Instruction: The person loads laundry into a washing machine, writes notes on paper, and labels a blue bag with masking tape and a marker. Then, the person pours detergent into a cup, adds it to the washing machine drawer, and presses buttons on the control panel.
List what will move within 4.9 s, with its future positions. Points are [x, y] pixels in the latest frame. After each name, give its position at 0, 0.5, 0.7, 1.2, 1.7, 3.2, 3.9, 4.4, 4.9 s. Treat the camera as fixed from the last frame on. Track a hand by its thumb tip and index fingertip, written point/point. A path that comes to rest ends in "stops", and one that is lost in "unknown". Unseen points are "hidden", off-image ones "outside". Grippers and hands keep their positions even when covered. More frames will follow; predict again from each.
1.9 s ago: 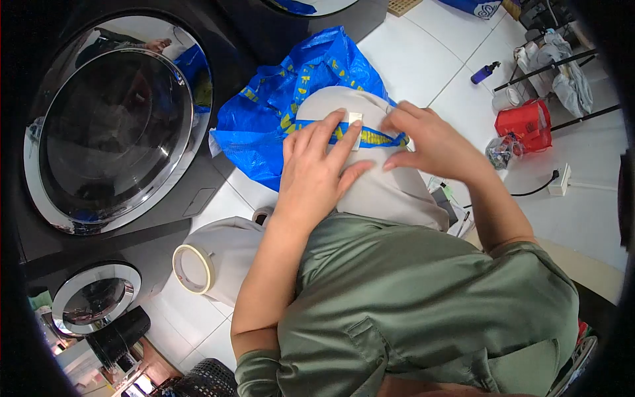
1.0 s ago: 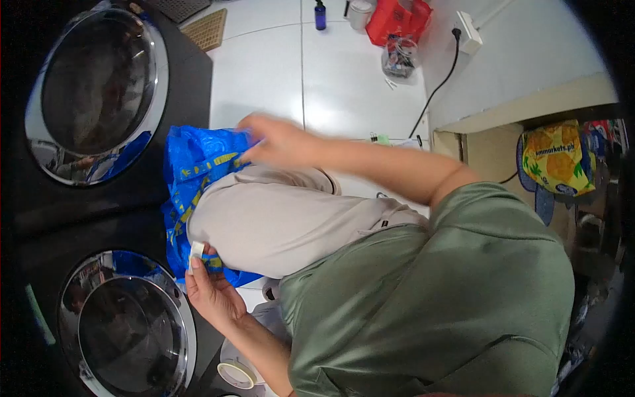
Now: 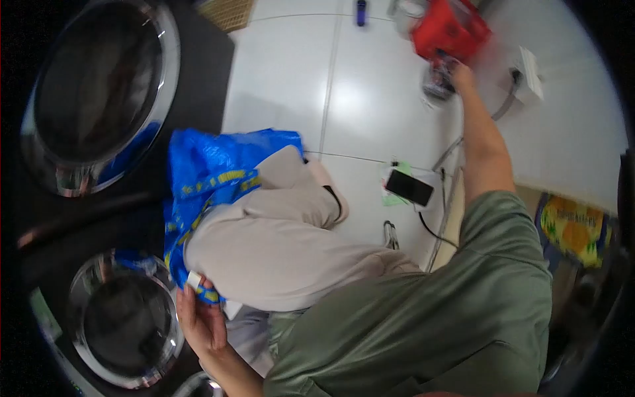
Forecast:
blue woven plastic bag: [208, 174] [171, 216] [172, 223] [187, 199] [163, 296] [163, 303] stops
black marker: hidden [441, 60] [441, 58] [386, 77] [178, 279] [223, 301] [223, 302] [224, 297] [221, 295]
black marker cap: hidden hidden hidden [369, 95] [191, 304] [182, 305] stops
left hand: [185, 288]/[189, 273] [180, 289]/[187, 281] [180, 293]/[179, 277] [204, 301]/[201, 285] [206, 297]/[205, 284] [176, 312]/[188, 288] stops
right hand: [450, 66]/[450, 63] [447, 64]/[450, 61] [440, 70]/[444, 66] [404, 51]/[394, 51] [166, 308]/[168, 296] [211, 310]/[208, 301] [211, 309]/[208, 302] [212, 307]/[210, 298] [209, 304]/[207, 296]

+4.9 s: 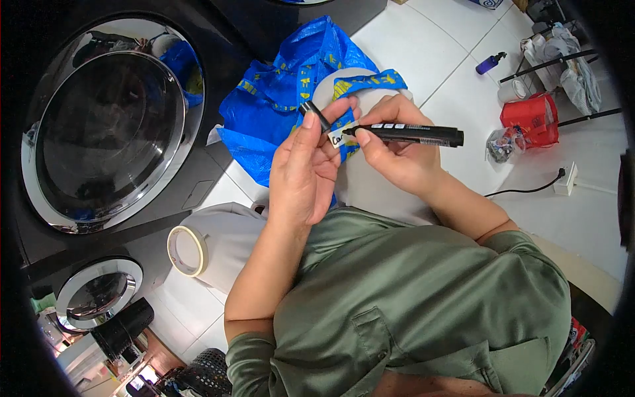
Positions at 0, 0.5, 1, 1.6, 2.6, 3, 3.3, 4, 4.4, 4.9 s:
blue woven plastic bag: [283, 94] [285, 92] [287, 92] [285, 93] [288, 89] [287, 88] [287, 87] [287, 85] [250, 118] [212, 160]
black marker: [407, 134] [414, 135] [410, 137] [412, 132] [420, 131] [417, 134] [420, 130] [426, 67] [308, 48] [246, 73]
black marker cap: [315, 116] [313, 115] [313, 115] [314, 115] [312, 114] [312, 115] [312, 115] [312, 116] [300, 123] [260, 124]
right hand: [357, 138]/[366, 129] [368, 137]/[375, 128] [364, 139]/[373, 129] [364, 133]/[374, 126] [374, 130]/[383, 124] [372, 133]/[382, 127] [374, 129]/[386, 123] [399, 73]/[389, 64] [276, 91]/[311, 83] [228, 124]/[253, 114]

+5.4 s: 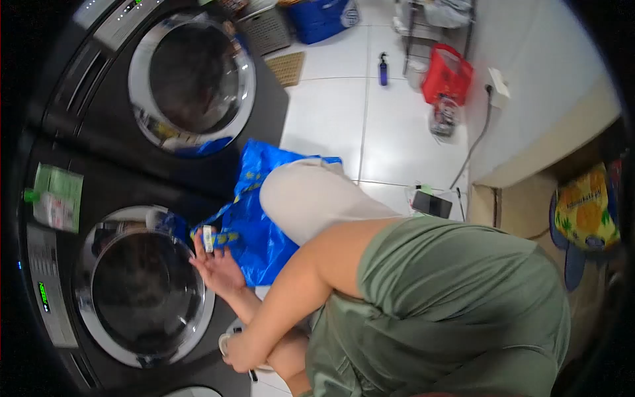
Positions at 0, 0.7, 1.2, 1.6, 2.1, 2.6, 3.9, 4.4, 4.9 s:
blue woven plastic bag: [253, 213] [260, 210] [270, 206] [283, 219] [278, 272] [275, 297] [290, 289] [296, 280] [277, 300]
black marker: [252, 373] [443, 106] hidden hidden hidden hidden hidden hidden hidden
masking tape roll: [228, 344] [447, 101] [450, 109] [412, 140] stops
left hand: [190, 260]/[197, 234] [217, 247]/[216, 245] [266, 248]/[234, 242] [265, 260]/[264, 274] [222, 323]/[231, 325] [305, 323]/[291, 313] [300, 343]/[300, 341] [288, 323]/[278, 317] [313, 303]/[303, 293]
right hand: [250, 360]/[245, 356] [444, 109]/[445, 102] [455, 103]/[457, 103] [369, 118]/[370, 110] [310, 176]/[311, 172] [285, 275]/[261, 271] [310, 246]/[302, 238] [305, 238]/[299, 216] [280, 298]/[274, 285]

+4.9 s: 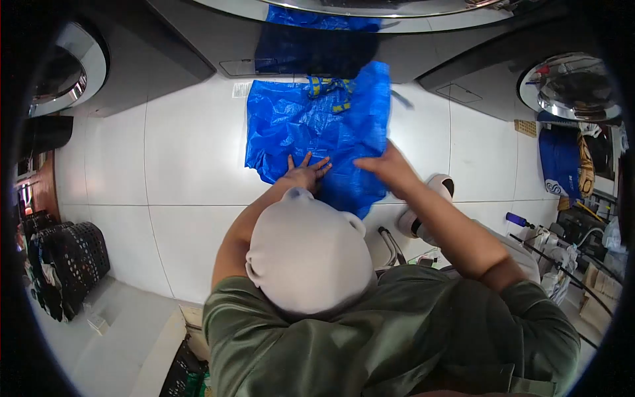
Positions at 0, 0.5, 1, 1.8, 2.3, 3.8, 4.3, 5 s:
blue woven plastic bag: [322, 134] [294, 135] [322, 177] [292, 177] [326, 189] [303, 160] [287, 159] [268, 148]
black smartphone: hidden hidden hidden [421, 269] [434, 266] [466, 253] stops
small white notepad: [435, 297] [435, 297] [435, 297] [435, 297] [435, 297] [422, 294] [421, 293] [451, 285]
left hand: [318, 180]/[327, 161] [246, 137]/[260, 144] [294, 176]/[292, 176] [241, 246]/[216, 183] [327, 226]/[294, 180] [269, 221]/[247, 171] [227, 234]/[215, 184] [190, 215]/[187, 167]
right hand: [360, 164]/[364, 141] [312, 163]/[336, 132] [547, 208]/[555, 191] [414, 285]/[427, 269] [430, 281]/[447, 270] [429, 291]/[431, 282] [429, 289]/[427, 284] [452, 282]/[456, 279]

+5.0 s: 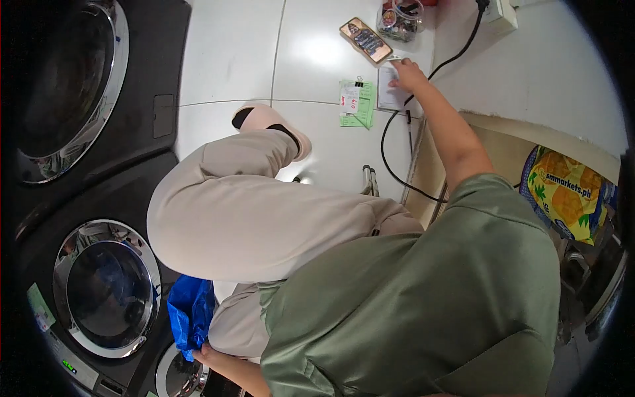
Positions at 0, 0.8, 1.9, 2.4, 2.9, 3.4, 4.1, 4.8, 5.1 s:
blue woven plastic bag: [190, 313] [195, 344] [195, 343] [196, 337] [199, 338] outside outside outside outside
left hand: [194, 346]/[190, 339] [200, 351]/[192, 344] [208, 349]/[203, 338] [210, 344]/[207, 335] [215, 337]/[220, 338] outside outside outside outside
right hand: [393, 81]/[394, 71] [373, 100]/[382, 91] unknown

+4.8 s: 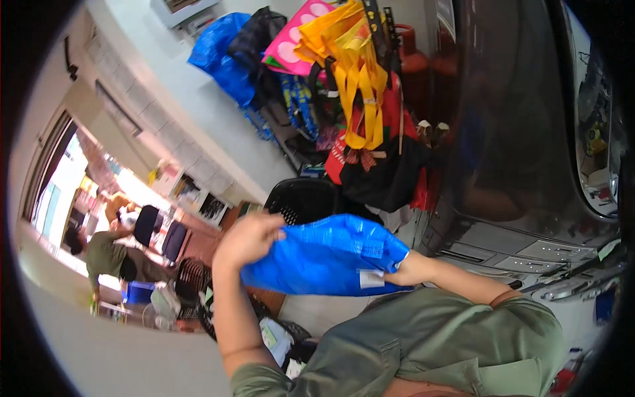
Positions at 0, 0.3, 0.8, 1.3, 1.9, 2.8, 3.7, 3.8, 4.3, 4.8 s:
blue woven plastic bag: [327, 256] [367, 121] [430, 51] [310, 19] [358, 50] hidden hidden hidden hidden hidden
white paper tag: [371, 279] [399, 185] [416, 71] [323, 22] hidden hidden hidden hidden hidden hidden
folded yellow bags: [342, 50] [342, 50] [353, 43] [317, 42] [316, 55] hidden hidden hidden hidden hidden
left hand: [283, 239]/[277, 232] [313, 27]/[318, 21] [377, 37]/[385, 31] [325, 61]/[332, 53] [297, 123]/[300, 120] [538, 329]/[540, 329] [597, 306]/[595, 303] [599, 304]/[597, 302] unknown
right hand: [379, 277]/[368, 256] [406, 192]/[409, 177] [410, 79]/[420, 57] [322, 27]/[323, 20] [391, 257]/[394, 247] outside unknown

